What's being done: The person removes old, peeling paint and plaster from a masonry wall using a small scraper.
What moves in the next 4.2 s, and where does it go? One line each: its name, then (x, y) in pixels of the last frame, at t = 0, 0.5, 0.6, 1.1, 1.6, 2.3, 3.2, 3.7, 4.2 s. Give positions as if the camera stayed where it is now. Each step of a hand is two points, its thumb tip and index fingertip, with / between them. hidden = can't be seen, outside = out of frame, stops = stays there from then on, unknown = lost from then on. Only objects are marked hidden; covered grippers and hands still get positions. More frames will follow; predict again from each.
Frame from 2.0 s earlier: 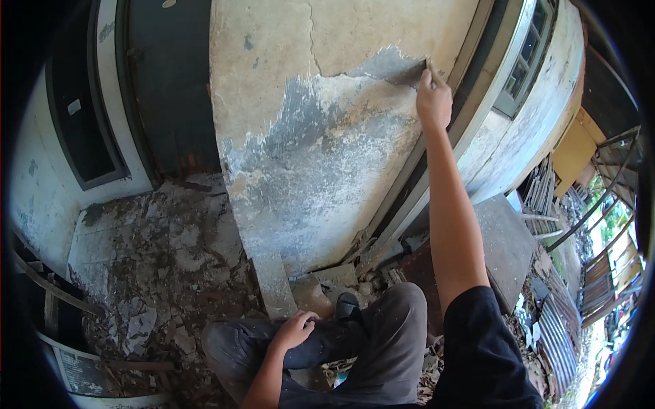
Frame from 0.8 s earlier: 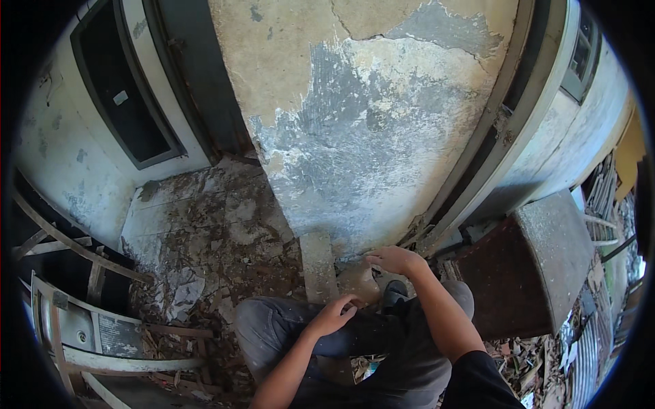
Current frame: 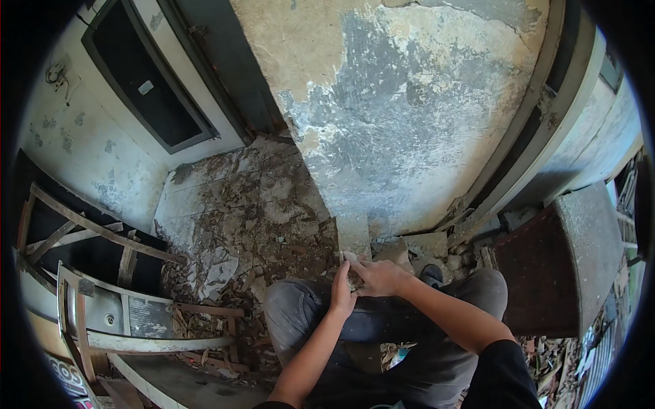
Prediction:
small flat grey-white scraper: (349, 260) (334, 254) (329, 252) hidden hidden hidden hidden hidden hidden
left hand: (343, 265)/(351, 259) (337, 264)/(344, 258) (328, 260)/(338, 254) (348, 259)/(358, 257) (348, 253)/(361, 247) (347, 249)/(361, 243) (341, 245)/(355, 241) (348, 253)/(361, 247) unknown
right hand: (353, 295)/(346, 252) (354, 291)/(347, 258) (356, 287)/(348, 256) (351, 282)/(344, 250) (391, 182)/(368, 164) unknown

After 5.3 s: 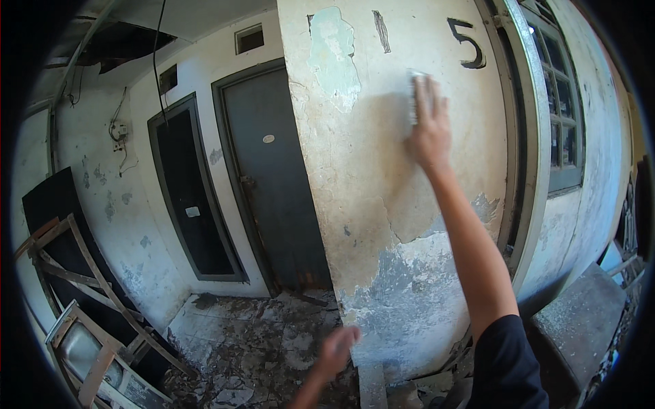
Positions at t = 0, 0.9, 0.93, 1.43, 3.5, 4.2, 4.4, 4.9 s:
small flat grey-white scraper: (416, 94) (513, 116) (513, 118) (514, 117) (516, 121) (515, 120) (514, 120) (507, 120)
left hand: (353, 337)/(359, 336) (338, 71)/(333, 52) (338, 69)/(334, 52) (334, 53)/(330, 50) (229, 237)/(227, 224) (343, 85)/(333, 63) (352, 88)/(333, 64) (350, 77)/(333, 65)
right hand: (419, 115)/(415, 77) (525, 139)/(519, 106) (525, 139)/(519, 106) (525, 140)/(520, 106) (525, 145)/(524, 109) (523, 141)/(520, 108) (522, 140)/(520, 109) (517, 141)/(515, 108)

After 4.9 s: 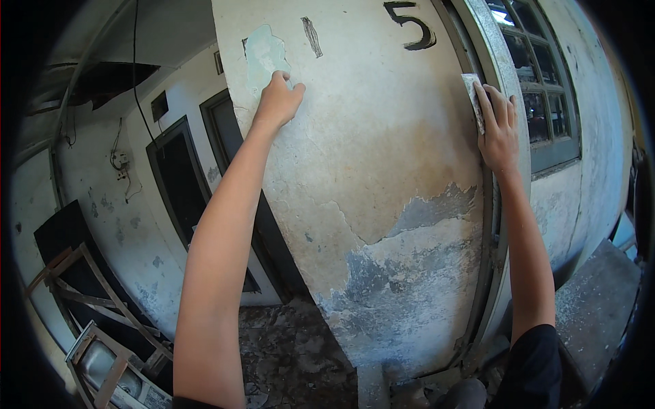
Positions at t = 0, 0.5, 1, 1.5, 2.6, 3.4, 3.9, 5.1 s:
small flat grey-white scraper: (473, 98) (472, 103) (471, 109) (300, 115) (271, 81) (270, 73) (273, 69) (267, 70)
left hand: (299, 86)/(284, 78) (296, 83)/(290, 81) (346, 129)/(343, 112) (285, 120)/(289, 111) (276, 92)/(284, 77) (275, 85)/(281, 74) (275, 83)/(284, 72) (273, 78)/(277, 65)

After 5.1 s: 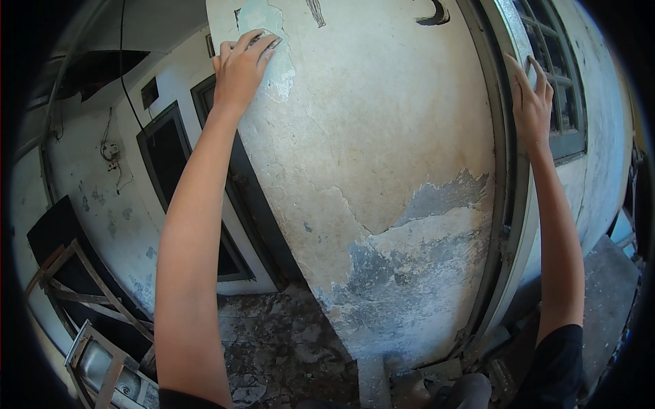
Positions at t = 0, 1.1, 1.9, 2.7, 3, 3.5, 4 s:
small flat grey-white scraper: (262, 43) (261, 34) (265, 32) (258, 36) (241, 38) (254, 34) (257, 20)
left hand: (268, 51)/(273, 37) (266, 40)/(270, 28) (274, 37)/(278, 26) (258, 46)/(259, 29) (252, 50)/(251, 33) (254, 50)/(255, 31) (250, 29)/(254, 14)

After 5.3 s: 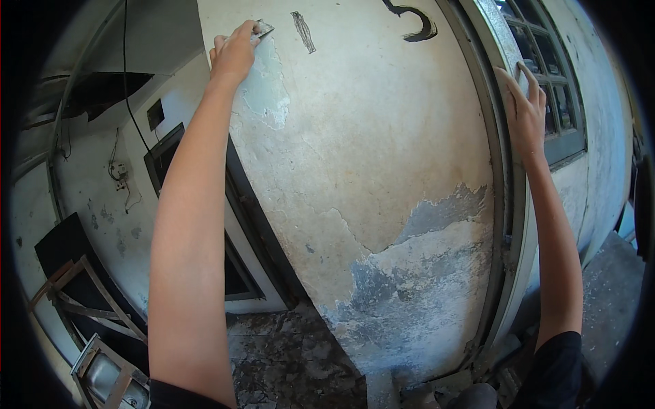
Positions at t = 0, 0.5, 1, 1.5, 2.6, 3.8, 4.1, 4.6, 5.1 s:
small flat grey-white scraper: (260, 30) (234, 29) (243, 43) (252, 44) (248, 45) (264, 87) (268, 88) (258, 66) (251, 68)
left hand: (255, 40)/(256, 29) (232, 37)/(228, 25) (243, 52)/(238, 43) (248, 58)/(248, 42) (245, 57)/(245, 39) (256, 92)/(259, 81) (261, 88)/(262, 80) (250, 74)/(255, 62) (244, 73)/(250, 61)

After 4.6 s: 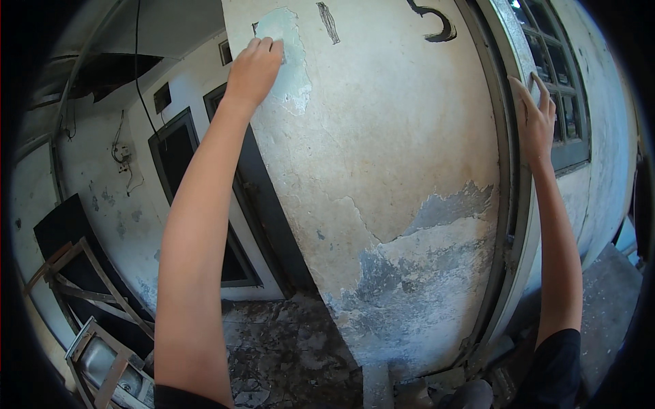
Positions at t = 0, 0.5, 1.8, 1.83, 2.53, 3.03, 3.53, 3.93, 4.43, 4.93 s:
small flat grey-white scraper: (280, 53) (273, 54) (372, 387) (377, 389) (382, 392) (374, 388) (280, 256) (549, 165) (386, 388) (377, 399)
left hand: (273, 60)/(278, 49) (266, 59)/(272, 47) (368, 394)/(365, 380) (376, 397)/(371, 382) (379, 398)/(378, 388) (365, 392)/(375, 389) stops

